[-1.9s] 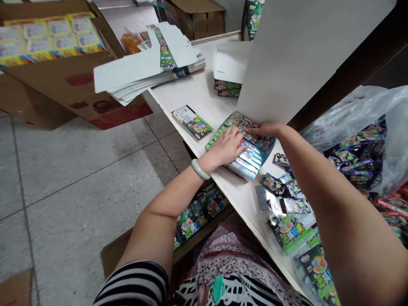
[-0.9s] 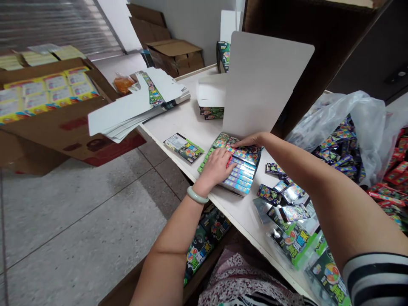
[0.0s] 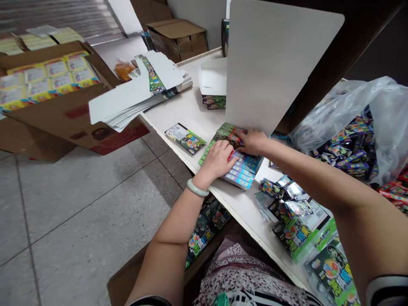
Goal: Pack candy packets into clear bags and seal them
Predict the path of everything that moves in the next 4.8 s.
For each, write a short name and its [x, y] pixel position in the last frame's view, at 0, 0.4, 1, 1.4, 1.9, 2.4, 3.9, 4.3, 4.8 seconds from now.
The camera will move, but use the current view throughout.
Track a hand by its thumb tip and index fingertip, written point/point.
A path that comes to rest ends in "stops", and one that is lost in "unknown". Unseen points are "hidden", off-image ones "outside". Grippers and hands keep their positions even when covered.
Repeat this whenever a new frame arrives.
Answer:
clear bag with green and black printed card: hidden hidden hidden [336, 269] [359, 259] [388, 284] outside outside outside
left hand: [237, 157]/[232, 153] [236, 156]/[232, 141] [249, 162]/[245, 153] [328, 286]/[340, 256] [352, 277]/[354, 246] [367, 274]/[372, 255] [343, 292]/[333, 260] [368, 297]/[351, 277] outside/[358, 288]
right hand: [236, 149]/[235, 131] [241, 148]/[238, 137] [382, 238]/[365, 224] [337, 247]/[356, 229] [381, 252]/[392, 262] outside/[388, 277] outside/[368, 284] outside/[388, 292] outside/[388, 305]

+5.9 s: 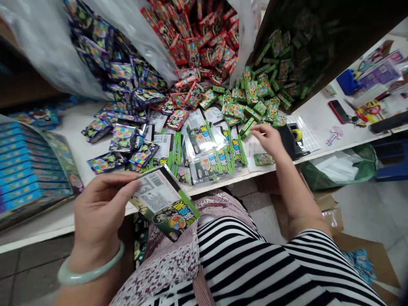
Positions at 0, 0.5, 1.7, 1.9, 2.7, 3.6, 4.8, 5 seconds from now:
clear bag with green and black printed card: [164, 202] [168, 199] [161, 211] [160, 213] [152, 164] [160, 163] [161, 174] [163, 174]
green candy packet: hidden hidden hidden hidden [246, 119] [207, 145] [186, 162] [187, 163]
left hand: [142, 182]/[133, 180] [145, 181]/[137, 175] [146, 182]/[136, 179] [152, 184]/[148, 173] [139, 182]/[112, 167] [161, 182]/[143, 152] [163, 194]/[141, 159] [164, 197]/[145, 161]
right hand: [250, 135]/[246, 133] [266, 141]/[269, 142] [140, 178]/[154, 173] unknown

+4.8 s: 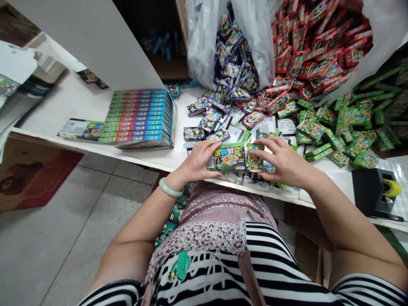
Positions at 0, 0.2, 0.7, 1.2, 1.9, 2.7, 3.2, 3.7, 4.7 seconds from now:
clear bag with green and black printed card: [228, 158] [230, 159] [227, 156] [220, 150] [223, 154] [230, 162] [227, 156] [205, 160] [209, 157]
red candy packet: hidden hidden hidden [276, 102] [269, 141] [257, 164] hidden hidden hidden
purple candy packet: [211, 120] [211, 120] [211, 120] [211, 120] [211, 120] [211, 120] [211, 120] [207, 121] [230, 151]
left hand: [221, 175]/[222, 141] [222, 177]/[224, 143] [223, 173]/[222, 141] [217, 167]/[213, 135] [220, 171]/[218, 138] [222, 180]/[226, 145] [223, 177]/[221, 142] [204, 183]/[197, 146] [207, 178]/[200, 143]
right hand: [259, 170]/[249, 153] [261, 172]/[250, 157] [249, 161]/[240, 147] [280, 105]/[283, 99] [267, 153]/[265, 133] [263, 170]/[247, 155] [245, 162]/[238, 147] [206, 129]/[210, 109] [231, 136]/[231, 136]

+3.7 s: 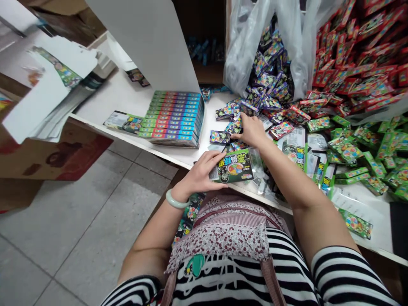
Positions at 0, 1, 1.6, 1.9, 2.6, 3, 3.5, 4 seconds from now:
clear bag with green and black printed card: [233, 167] [237, 164] [237, 165] [240, 166] [232, 161] [222, 158] [214, 156] [230, 159]
purple candy packet: [235, 127] [259, 161] [260, 162] [260, 164] hidden hidden hidden hidden
blue candy packet: hidden [236, 128] [236, 128] [236, 128] [236, 128] [234, 126] [239, 117] [257, 147]
left hand: [229, 188]/[229, 152] [231, 183]/[231, 149] [230, 185]/[231, 150] [233, 186]/[234, 151] [230, 180]/[227, 147] [221, 178]/[214, 145] [216, 176]/[207, 145] [227, 180]/[222, 147]
right hand: [233, 134]/[239, 116] [264, 147]/[262, 146] [262, 148]/[261, 150] [255, 151]/[255, 152] [246, 153]/[244, 144] [237, 134]/[239, 129] [245, 123]/[245, 104] [261, 153]/[261, 132]

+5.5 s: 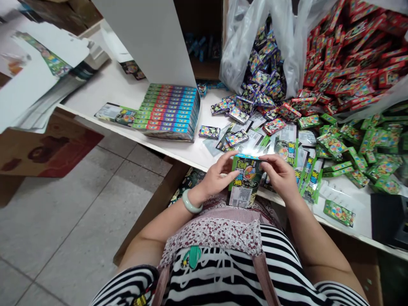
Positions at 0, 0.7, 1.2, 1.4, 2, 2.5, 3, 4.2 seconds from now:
clear bag with green and black printed card: [244, 182] [243, 180] [241, 181] [244, 180] [244, 175] [253, 180] [247, 180] [201, 127]
left hand: [239, 172]/[238, 153] [244, 153]/[241, 153] [240, 163]/[239, 160] [240, 160]/[240, 158] [239, 154]/[238, 149] [249, 157]/[247, 154] [252, 157]/[247, 158] [175, 144]/[185, 131]
right hand: [261, 163]/[257, 160] [251, 155]/[257, 154] [252, 165]/[254, 165] [258, 165]/[255, 161] [338, 188]/[339, 190] [331, 176]/[331, 180] [250, 153]/[257, 155] [210, 125]/[211, 116]

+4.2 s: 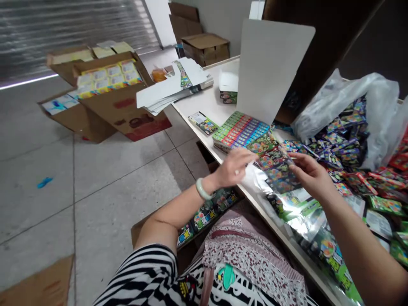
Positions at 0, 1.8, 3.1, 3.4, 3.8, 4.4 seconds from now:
clear bag with green and black printed card: [274, 162] hidden [235, 127] [233, 127] hidden hidden
left hand: [244, 164]/[259, 159] [237, 135]/[238, 133] [224, 116]/[221, 119] [224, 122]/[221, 120] [225, 124]/[223, 122] [227, 52]/[236, 73]

